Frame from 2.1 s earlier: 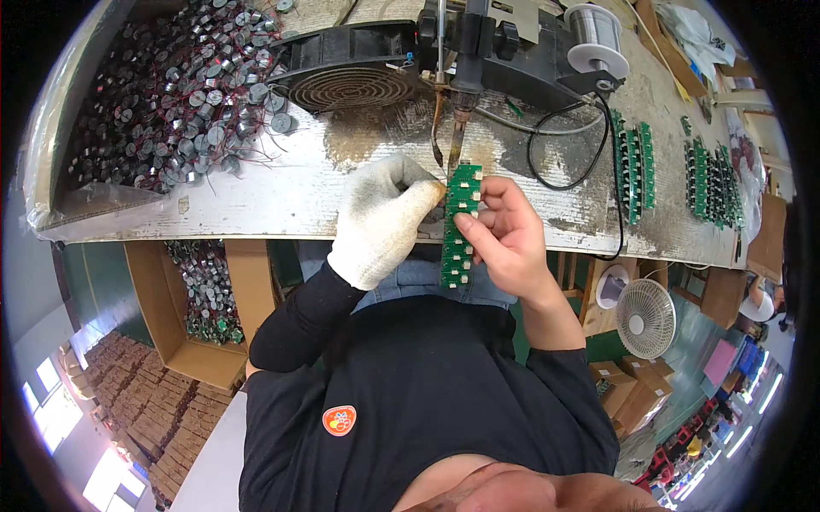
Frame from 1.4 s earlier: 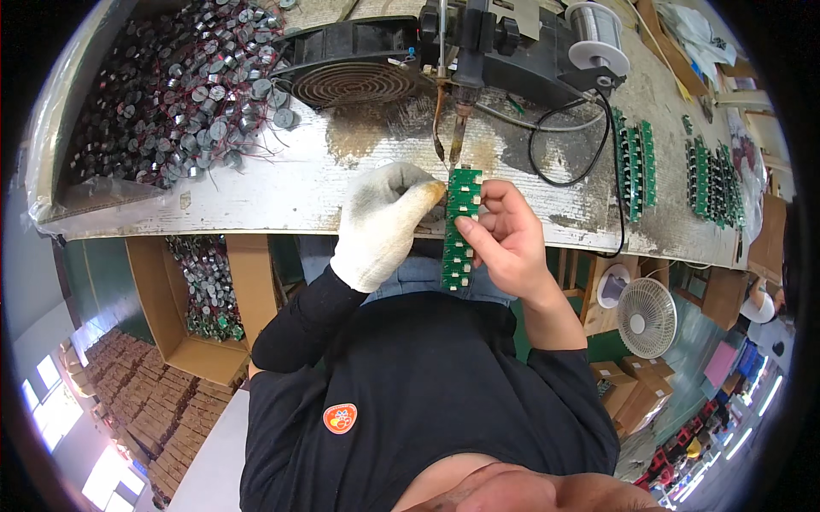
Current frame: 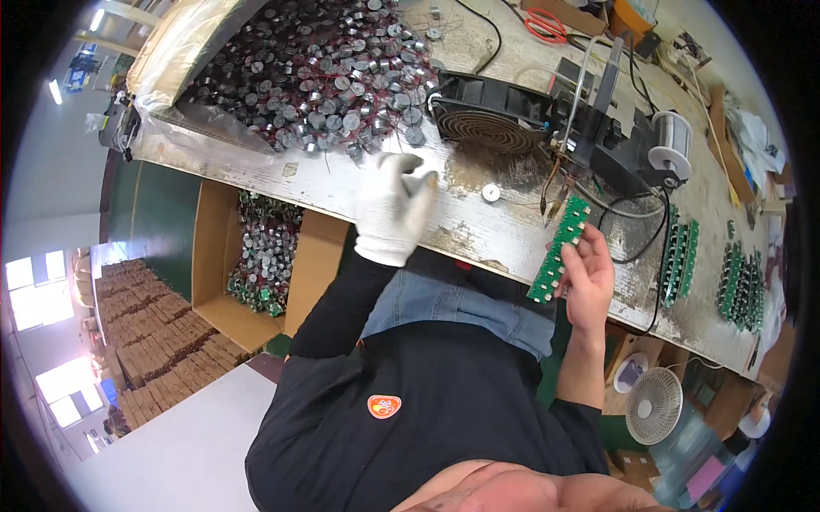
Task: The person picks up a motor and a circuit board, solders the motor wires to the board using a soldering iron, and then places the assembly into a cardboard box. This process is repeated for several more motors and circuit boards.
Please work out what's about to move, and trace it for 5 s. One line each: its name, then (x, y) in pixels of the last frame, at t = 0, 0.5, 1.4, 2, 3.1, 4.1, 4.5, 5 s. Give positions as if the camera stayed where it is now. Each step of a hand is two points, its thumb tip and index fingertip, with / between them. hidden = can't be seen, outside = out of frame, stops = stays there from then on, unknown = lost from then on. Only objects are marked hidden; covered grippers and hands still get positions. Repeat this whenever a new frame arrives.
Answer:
green circuit board strip: (560, 248) (557, 243) (550, 248) (534, 255) (532, 260) (532, 259) (537, 253) (539, 252)
small round wired motor: hidden hidden (439, 183) (433, 204) (433, 204) (433, 204) (425, 202) (397, 193)
left hand: (429, 181)/(415, 162) (373, 166)/(371, 148) (475, 214)/(474, 211) (518, 226)/(517, 229) (516, 229)/(514, 232) (515, 228)/(514, 228) (436, 208)/(417, 189) (412, 193)/(403, 186)
right hand: (563, 249)/(572, 224) (554, 250)/(570, 218) (544, 262)/(568, 224) (532, 267)/(550, 229) (530, 272)/(549, 233) (528, 271)/(547, 233) (536, 263)/(553, 227) (538, 259)/(553, 225)

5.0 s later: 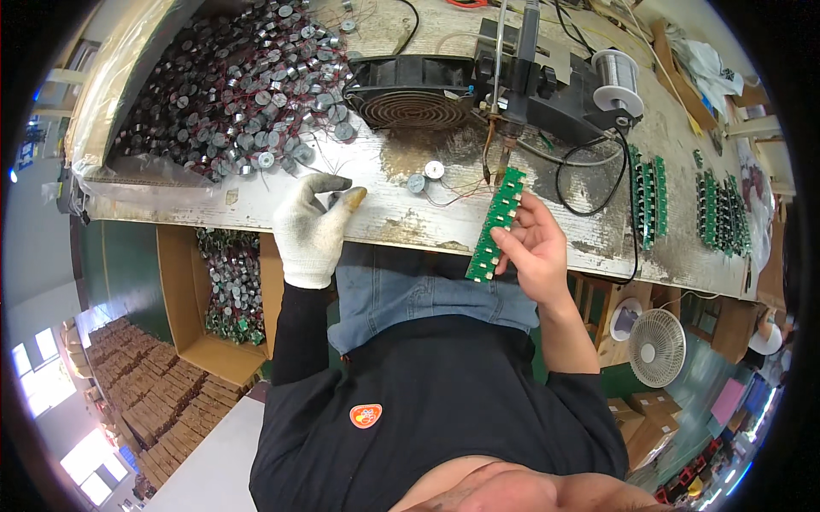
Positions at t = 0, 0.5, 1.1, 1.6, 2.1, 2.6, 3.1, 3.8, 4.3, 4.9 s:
green circuit board strip: (497, 224) (492, 221) (491, 221) (496, 215) (495, 212) (494, 216) (495, 216) (501, 212) (504, 206) (503, 199)
small round wired motor: (336, 198) hidden hidden hidden hidden hidden hidden hidden (426, 180) (426, 180)
left hand: (352, 194)/(341, 189) (403, 202)/(396, 187) (469, 218)/(466, 216) (475, 211)/(470, 212) (473, 207)/(470, 211) (473, 206)/(465, 213) (475, 201)/(469, 207) (448, 225)/(436, 194) (310, 163)/(313, 143) (378, 192)/(375, 179)
right hand: (497, 232)/(507, 192) (489, 239)/(503, 190) (489, 249)/(505, 190) (492, 243)/(510, 183) (491, 240)/(511, 180) (488, 245)/(509, 185) (490, 245)/(511, 184) (494, 240)/(517, 185) (498, 232)/(519, 178) (492, 236)/(522, 174)

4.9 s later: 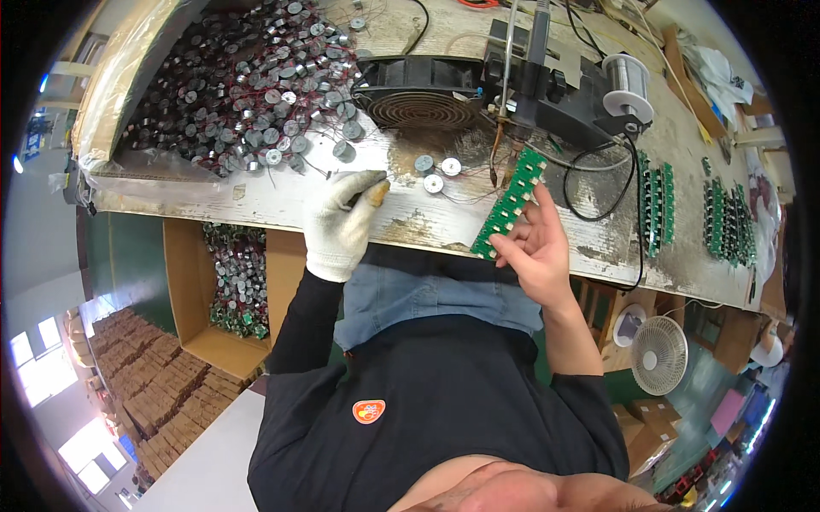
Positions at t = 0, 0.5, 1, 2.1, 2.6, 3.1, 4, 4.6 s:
small round wired motor: (331, 177) (400, 194) hidden hidden hidden hidden (442, 178) (442, 178)
left hand: (385, 191)/(382, 178) (465, 215)/(464, 217) (471, 206)/(469, 210) (473, 209)/(468, 212) (477, 209)/(469, 212) (474, 211)/(467, 212) (355, 172)/(343, 168) (355, 172)/(348, 165)

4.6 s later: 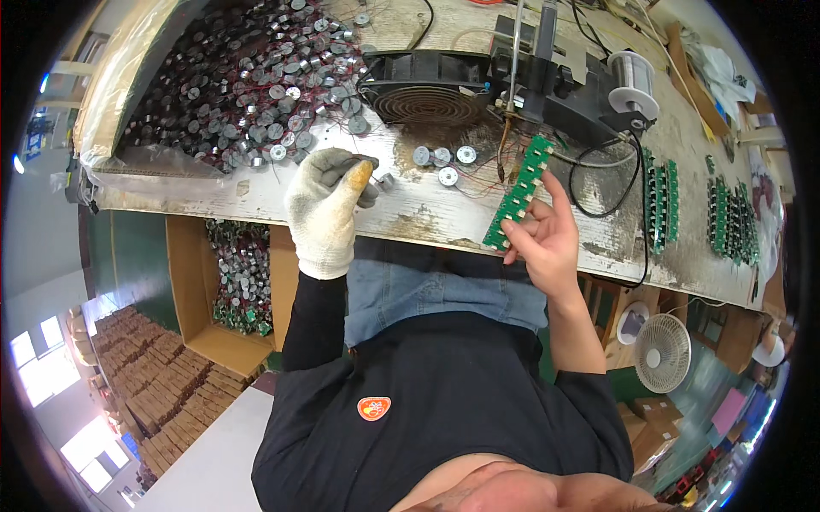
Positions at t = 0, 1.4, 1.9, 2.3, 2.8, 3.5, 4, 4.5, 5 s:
small round wired motor: (383, 182) hidden hidden hidden (442, 173) (442, 172) (445, 169) hidden hidden
left hand: (363, 166)/(355, 159) (478, 206)/(478, 207) (480, 200)/(481, 200) (478, 202)/(479, 204) (489, 206)/(485, 209) stops

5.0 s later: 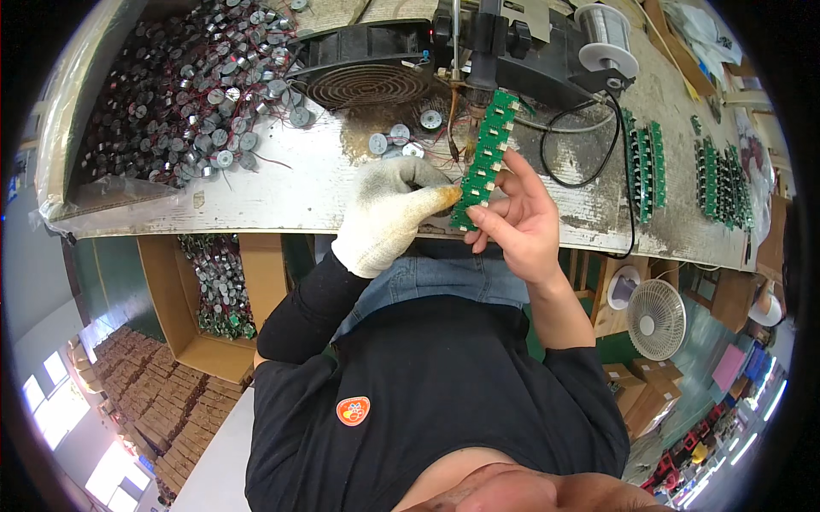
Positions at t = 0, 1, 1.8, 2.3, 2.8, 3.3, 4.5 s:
small round wired motor: hidden (249, 140) (290, 152) (341, 177) (298, 172) (258, 176) hidden
small round wired motor: hidden hidden hidden hidden (295, 163) (253, 163) (269, 172)
left hand: (451, 190)/(447, 193) (301, 148)/(289, 135) (330, 178)/(327, 161) (400, 198)/(401, 190) (259, 165)/(265, 158) (201, 172)/(204, 158) (309, 185)/(300, 148)

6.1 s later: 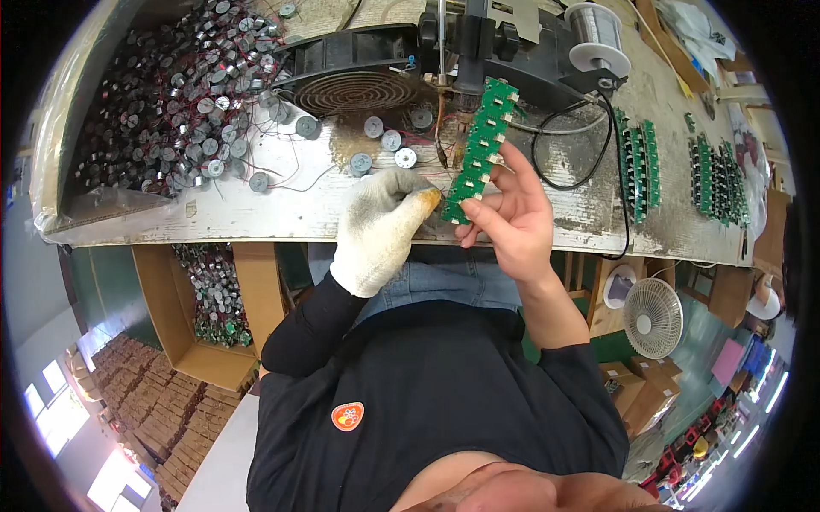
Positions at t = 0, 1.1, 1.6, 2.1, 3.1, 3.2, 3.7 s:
left hand: (429, 195)/(432, 195) (429, 186)/(431, 189) (439, 184)/(436, 188) (436, 183)/(434, 187) (326, 189)/(309, 170) (328, 189)/(316, 173) (318, 188)/(312, 178)

